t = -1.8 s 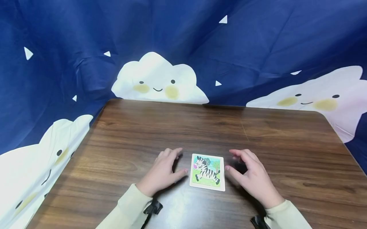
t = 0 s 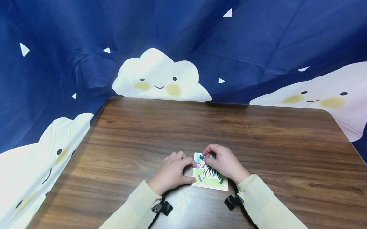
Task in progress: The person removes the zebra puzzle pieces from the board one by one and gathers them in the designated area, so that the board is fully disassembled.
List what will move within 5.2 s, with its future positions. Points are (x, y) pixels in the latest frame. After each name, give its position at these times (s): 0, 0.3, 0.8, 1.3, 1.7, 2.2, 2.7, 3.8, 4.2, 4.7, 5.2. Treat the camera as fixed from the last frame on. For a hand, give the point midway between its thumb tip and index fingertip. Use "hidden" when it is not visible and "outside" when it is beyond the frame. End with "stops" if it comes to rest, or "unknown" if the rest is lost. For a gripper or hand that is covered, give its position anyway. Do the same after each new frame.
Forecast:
blue corner puzzle piece with zebra head: (200, 158) (200, 159) (202, 156) (213, 154) (224, 149) (238, 142) (248, 135) (250, 128) stops
right hand: (209, 157) (209, 157) (211, 155) (221, 150) (233, 146) (245, 140) (255, 132) (259, 123) (257, 126) (245, 134) (226, 148)

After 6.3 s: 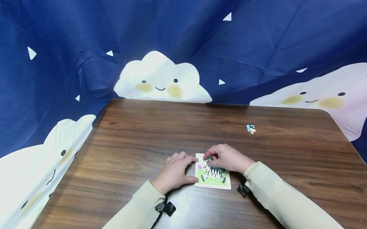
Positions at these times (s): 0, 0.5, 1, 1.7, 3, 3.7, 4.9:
teal edge puzzle piece with zebra mane: (210, 160) (211, 160) (212, 160) (213, 160) (218, 155) (243, 146) (273, 130)
right hand: (210, 162) (211, 162) (214, 160) (216, 160) (225, 153) (250, 144) (280, 130)

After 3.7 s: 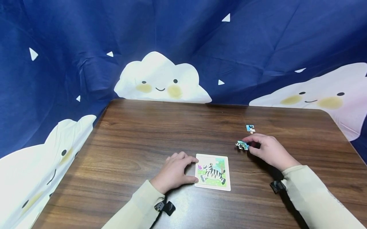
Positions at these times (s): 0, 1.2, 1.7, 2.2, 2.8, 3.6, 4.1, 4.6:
teal edge puzzle piece with zebra mane: (243, 146) (272, 130) (277, 129) stops
right hand: (250, 144) (279, 130) (285, 127) (280, 128) (263, 133) (235, 155) (223, 165) (223, 167)

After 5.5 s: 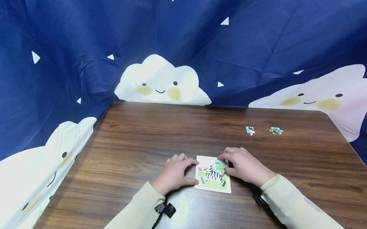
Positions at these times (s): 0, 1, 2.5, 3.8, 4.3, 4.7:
green and blue corner puzzle piece: (221, 163) (233, 159) (288, 138) (298, 131) stops
right hand: (224, 164) (239, 158) (294, 138) (304, 132) (287, 131) (265, 137)

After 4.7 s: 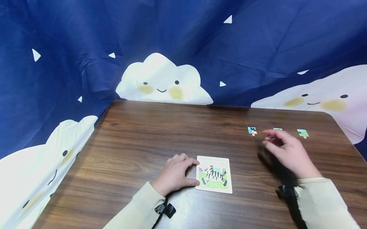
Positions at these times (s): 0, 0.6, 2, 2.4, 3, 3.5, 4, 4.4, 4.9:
puzzle piece with pink butterfly: (203, 170) (203, 170) (203, 171) (203, 171) (204, 171) (208, 165) (225, 158) (237, 154) (248, 152)
right hand: (268, 138) (237, 148) (213, 171) (212, 171) (214, 170) (218, 163) (234, 156) (245, 153) (256, 150)

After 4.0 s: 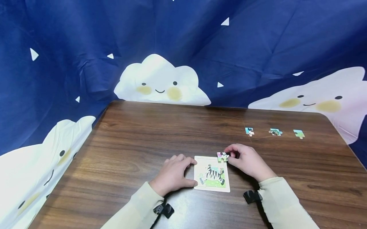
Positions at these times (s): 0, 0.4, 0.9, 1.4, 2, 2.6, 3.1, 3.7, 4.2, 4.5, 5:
puzzle piece with pink butterfly: (223, 157) (235, 153) (246, 151) (253, 149) stops
right hand: (232, 155) (243, 152) (253, 150) (261, 148) (262, 147) (253, 146) (238, 152) (221, 167) (219, 172) (221, 170) (221, 168)

